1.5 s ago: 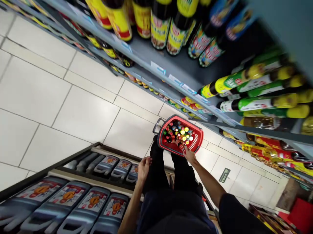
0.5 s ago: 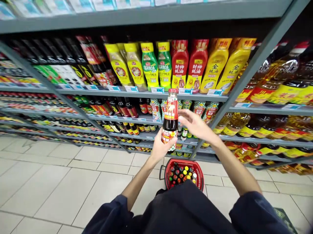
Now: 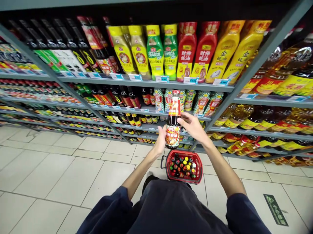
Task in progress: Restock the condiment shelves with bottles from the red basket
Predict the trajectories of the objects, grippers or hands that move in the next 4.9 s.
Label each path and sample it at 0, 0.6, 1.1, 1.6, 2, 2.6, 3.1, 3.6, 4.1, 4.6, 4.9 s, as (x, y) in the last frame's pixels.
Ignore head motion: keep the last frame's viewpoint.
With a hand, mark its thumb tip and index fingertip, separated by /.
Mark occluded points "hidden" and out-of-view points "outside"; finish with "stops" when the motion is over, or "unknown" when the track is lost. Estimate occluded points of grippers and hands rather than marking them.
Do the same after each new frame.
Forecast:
red-labeled oyster sauce bottle: (174, 122) (130, 126) (133, 126) (135, 119) (94, 68) (71, 25) (91, 40) (102, 45) (106, 46) (104, 45) (98, 45)
left hand: (160, 125)/(176, 122) (123, 132)/(132, 128) (127, 130)/(134, 125) (129, 122)/(136, 118) (93, 82)/(98, 73) (67, 32)/(67, 15) (86, 44)/(87, 31) (98, 47)/(98, 38) (102, 45)/(103, 40) (101, 41)/(103, 35) (97, 65)/(101, 66)
right hand: (177, 120)/(175, 115) (125, 127)/(132, 121) (129, 124)/(134, 121) (132, 114)/(134, 113) (70, 58)/(83, 52) (43, 16)/(59, 7) (78, 34)/(85, 33) (89, 38)/(94, 28) (96, 37)/(103, 35) (86, 32)/(96, 31) (103, 61)/(108, 63)

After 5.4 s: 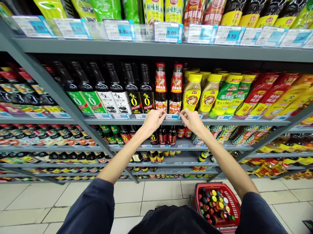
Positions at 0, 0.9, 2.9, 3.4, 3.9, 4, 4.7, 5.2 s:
blue-labeled oyster sauce bottle: hidden hidden hidden (211, 194) (234, 203) (245, 205) (235, 159) (194, 169)
left hand: (165, 114)/(166, 116) (163, 69)/(158, 65) unknown
right hand: (180, 115)/(180, 117) (178, 68)/(181, 65) (213, 208)/(214, 210) (211, 195)/(210, 194) (235, 204)/(235, 205) (245, 203)/(245, 205) (253, 127)/(241, 127) (195, 184)/(196, 165)

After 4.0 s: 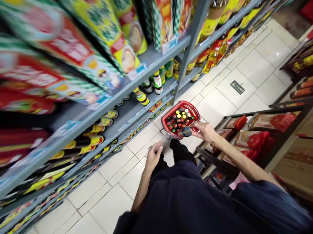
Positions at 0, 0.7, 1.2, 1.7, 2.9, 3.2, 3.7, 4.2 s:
blue-labeled oyster sauce bottle: (190, 131) hidden hidden outside outside (124, 186) (115, 124) (114, 113)

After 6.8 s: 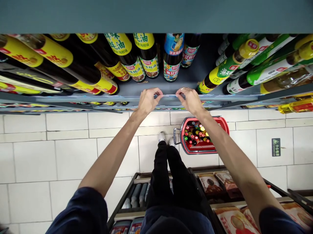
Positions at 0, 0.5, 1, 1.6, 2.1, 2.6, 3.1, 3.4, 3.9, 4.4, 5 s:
left hand: (162, 96)/(163, 96) (162, 96)/(162, 96) (162, 96)/(163, 97) (161, 98)/(163, 96) (162, 98)/(164, 96) (172, 97)/(174, 93) (162, 96)/(163, 97) (160, 96)/(162, 97) (159, 97)/(158, 96) (177, 96)/(179, 98) (174, 96)/(175, 98)
right hand: (177, 95)/(175, 96) (180, 98)/(177, 93) (186, 99)/(183, 92) (177, 96)/(174, 97) (177, 98)/(174, 94) (189, 97)/(187, 94) (175, 96)/(173, 96) (173, 96)/(171, 96) (171, 96)/(169, 95) (192, 96)/(189, 96) (189, 96)/(186, 96)

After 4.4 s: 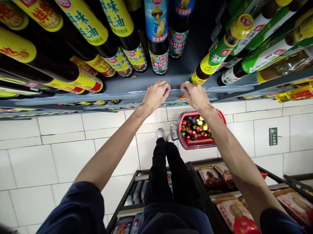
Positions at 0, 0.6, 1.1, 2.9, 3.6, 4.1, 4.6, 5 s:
blue-labeled oyster sauce bottle: hidden hidden hidden (187, 124) (227, 148) outside hidden hidden
left hand: (168, 90)/(170, 92) (164, 91)/(166, 92) (164, 88)/(163, 84) (149, 157)/(146, 160) (198, 152)/(196, 134) (224, 203)/(225, 171) unknown
right hand: (183, 90)/(180, 89) (180, 90)/(178, 89) (177, 87)/(174, 81) (185, 124)/(186, 122) (227, 151)/(230, 152) outside unknown

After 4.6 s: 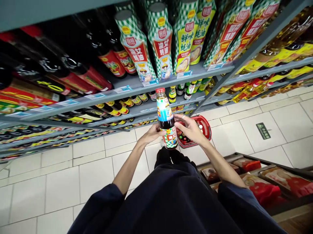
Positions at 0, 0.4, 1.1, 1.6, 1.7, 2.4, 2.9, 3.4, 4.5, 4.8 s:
blue-labeled oyster sauce bottle: (166, 120) (165, 123) (160, 101) (160, 93) (161, 94) (160, 90) stops
left hand: (167, 133)/(170, 126) (169, 133)/(166, 119) (161, 104)/(157, 98) (162, 98)/(159, 92) (162, 100)/(159, 95) (161, 97)/(161, 95) (159, 107)/(159, 104) (159, 115)/(159, 114) (158, 107)/(159, 108) (158, 107)/(158, 108)
right hand: (175, 125)/(171, 116) (167, 131)/(164, 120) (160, 105)/(162, 95) (160, 98)/(165, 89) (161, 99)/(166, 92) unknown

